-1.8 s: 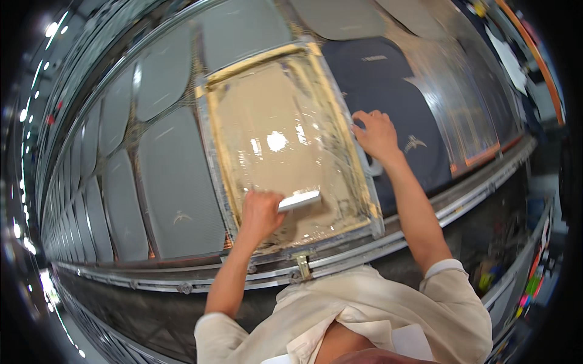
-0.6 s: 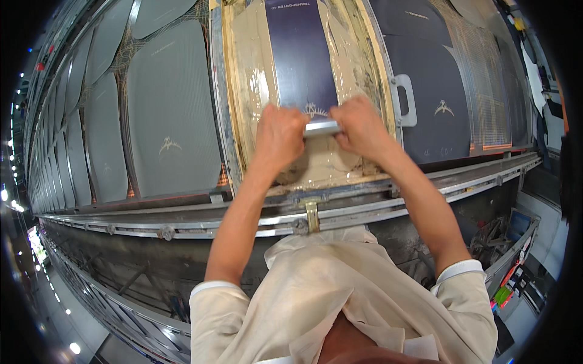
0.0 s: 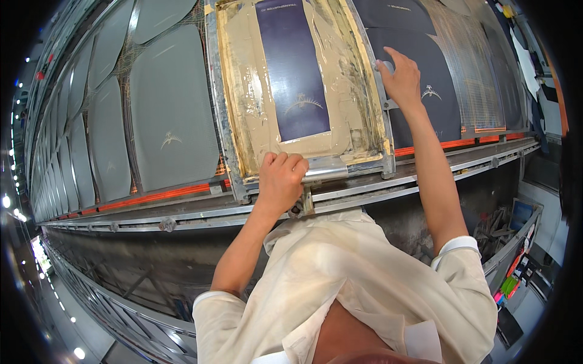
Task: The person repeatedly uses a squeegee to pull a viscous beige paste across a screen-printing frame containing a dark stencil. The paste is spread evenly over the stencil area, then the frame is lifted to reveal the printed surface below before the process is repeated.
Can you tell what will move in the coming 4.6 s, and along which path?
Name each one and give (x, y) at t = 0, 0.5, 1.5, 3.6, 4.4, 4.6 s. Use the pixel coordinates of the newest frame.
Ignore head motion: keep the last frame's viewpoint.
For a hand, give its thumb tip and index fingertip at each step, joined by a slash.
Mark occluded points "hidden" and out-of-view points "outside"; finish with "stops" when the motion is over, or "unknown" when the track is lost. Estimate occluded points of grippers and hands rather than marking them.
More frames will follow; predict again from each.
metal-handled squeegee: (312, 174) (296, 81) outside (180, 196) (160, 41) (166, 30)
screen-printing frame with dark stencil: (295, 77) (291, 68) (294, 76) (176, 113) (181, 101) (181, 101)
left hand: (292, 178)/(304, 167) (276, 84)/(287, 74) (271, 11)/(270, 1) (175, 201)/(176, 193) (160, 50)/(159, 45) (162, 42)/(162, 35)
right hand: (378, 61)/(384, 51) (379, 66)/(381, 66) (292, 3)/outside (233, 81)/(242, 80) (166, 38)/(172, 22) (172, 35)/(177, 25)

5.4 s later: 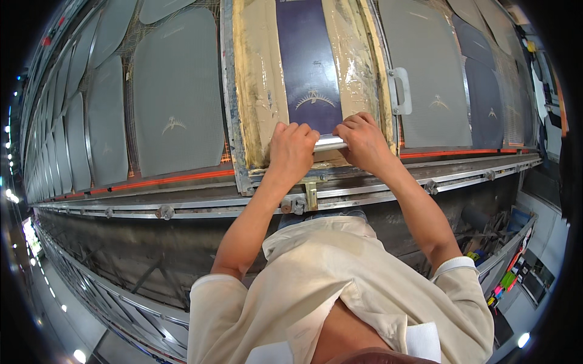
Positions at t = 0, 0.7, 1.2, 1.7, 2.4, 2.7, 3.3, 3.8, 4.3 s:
metal-handled squeegee: (325, 144) outside (319, 66) (330, 140) (186, 149) (190, 186) (178, 63) (179, 47) (196, 66)
screen-printing frame with dark stencil: (310, 64) (310, 64) (310, 64) (314, 71) (188, 87) (183, 97) (189, 96) stops
left hand: (307, 150)/(315, 139) outside (301, 72)/(307, 63) (311, 144)/(316, 136) (178, 156)/(181, 149) (181, 189)/(182, 179) (168, 74)/(172, 61) (171, 53)/(173, 49) (193, 75)/(198, 64)
right hand: (344, 146)/(340, 135) outside (332, 75)/(331, 64) (405, 62)/(409, 67) (258, 61)/(269, 66) (257, 66)/(267, 72) (317, 118)/(323, 109) (335, 186)/(343, 180) (370, 179)/(384, 182)

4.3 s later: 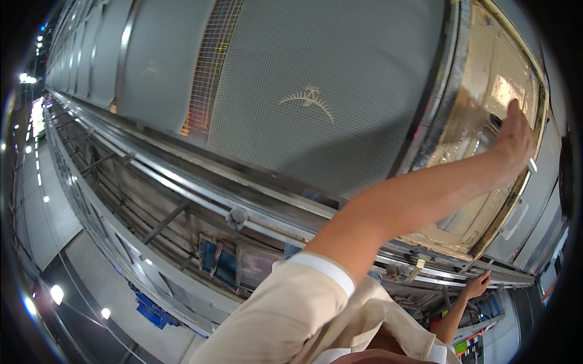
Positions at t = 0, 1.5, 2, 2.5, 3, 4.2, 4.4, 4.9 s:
metal-handled squeegee: (519, 150) (510, 118) (475, 92) (474, 168) (458, 216) (508, 166) (518, 84) (513, 49)
left hand: (511, 152)/(514, 141) (496, 118)/(495, 104) (470, 97)/(482, 90) (478, 152)/(491, 153) (468, 201)/(470, 208) (488, 155)/(490, 148) (509, 80)/(509, 72) (504, 50)/(505, 39)
right hand: (488, 271)/(488, 271) (483, 268)/(479, 267) (479, 268)/(480, 269) (501, 286)/(508, 282) unknown

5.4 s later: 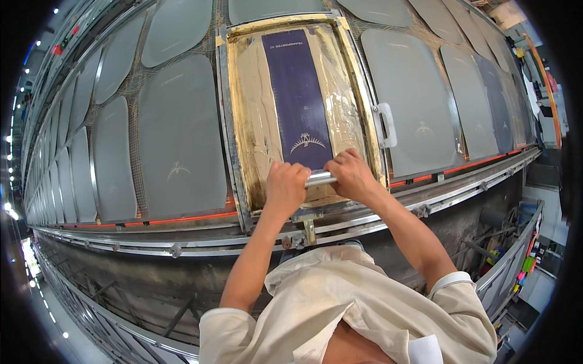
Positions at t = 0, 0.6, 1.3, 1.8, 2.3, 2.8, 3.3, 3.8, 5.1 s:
metal-handled squeegee: (316, 179) (294, 62) (296, 67) (315, 175) (306, 182) (191, 217) (186, 175) (175, 64) (181, 107)
screen-printing frame with dark stencil: (301, 111) (301, 111) (301, 111) (301, 111) (293, 105) (193, 131) (204, 133) (199, 132) (199, 132)
left hand: (301, 181)/(306, 173) (284, 70)/(282, 63) (286, 73)/(285, 69) (302, 183)/(306, 172) (286, 190)/(292, 181) (185, 224)/(185, 215) (177, 182)/(179, 174) (171, 75)/(171, 68) (172, 116)/(173, 111)
right hand: (334, 177)/(330, 168) (308, 68)/(311, 62) (308, 74)/(310, 66) (354, 133)/(359, 118) (382, 91)/(383, 93) (254, 113)/(260, 113) (256, 124)/(263, 123) (181, 67)/(186, 54) (190, 112)/(192, 105)

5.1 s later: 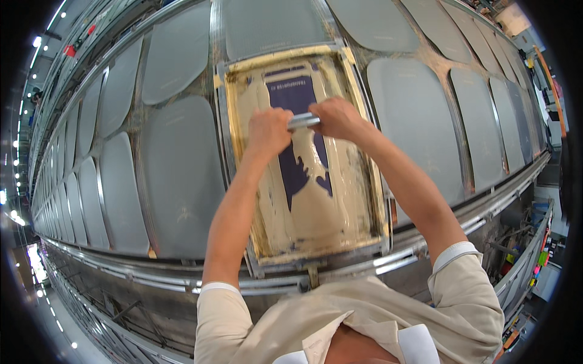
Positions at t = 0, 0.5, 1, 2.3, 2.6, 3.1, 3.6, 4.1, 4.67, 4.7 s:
metal-handled squeegee: (302, 121) (286, 61) (320, 216) (207, 264) (203, 248) (180, 116) (183, 105) (206, 244) (181, 92) (181, 91)
screen-printing frame with dark stencil: (304, 150) (304, 150) (304, 150) (199, 170) (209, 171) stops
left hand: (288, 130)/(288, 124) (279, 72)/(278, 65) (305, 215)/(308, 208) (199, 266)/(200, 260) (194, 247)/(197, 243) (173, 123)/(172, 118) (178, 119)/(176, 112) (195, 242)/(197, 238) (174, 107)/(173, 95) (175, 106)/(174, 95)
right hand: (314, 128)/(318, 120) (298, 69)/(299, 62) (330, 215)/(335, 206) (256, 162)/(264, 161) (259, 163)/(268, 163) (199, 120)/(209, 101) (192, 112)/(195, 103) (219, 241)/(215, 237) (191, 101)/(194, 94) (191, 100)/(193, 92)

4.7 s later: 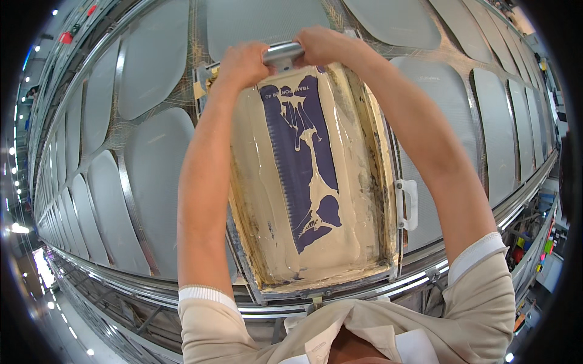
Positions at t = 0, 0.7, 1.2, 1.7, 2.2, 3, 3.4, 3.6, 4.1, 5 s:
metal-handled squeegee: (282, 53) (322, 204) (329, 259) (255, 273) (206, 287) (152, 110) (160, 121) (174, 179) (193, 244) (161, 121)
screen-printing frame with dark stencil: (305, 166) (305, 166) (311, 158) (238, 174) (187, 201) stops
left hand: (271, 72)/(268, 57) (304, 213)/(304, 205) (314, 265)/(318, 257) (244, 277)/(246, 271) (198, 286)/(198, 283) (151, 124)/(150, 112) (158, 138)/(156, 126) (168, 190)/(165, 184) (183, 247)/(183, 243) (156, 134)/(154, 124)
right hand: (300, 67)/(301, 58) (337, 205)/(336, 195) (403, 157)/(412, 149) (336, 173)/(341, 172) (252, 187)/(264, 185) (155, 119)/(159, 100) (171, 132)/(175, 119) (185, 186)/(186, 177) (205, 249)/(204, 243) (171, 126)/(172, 117)

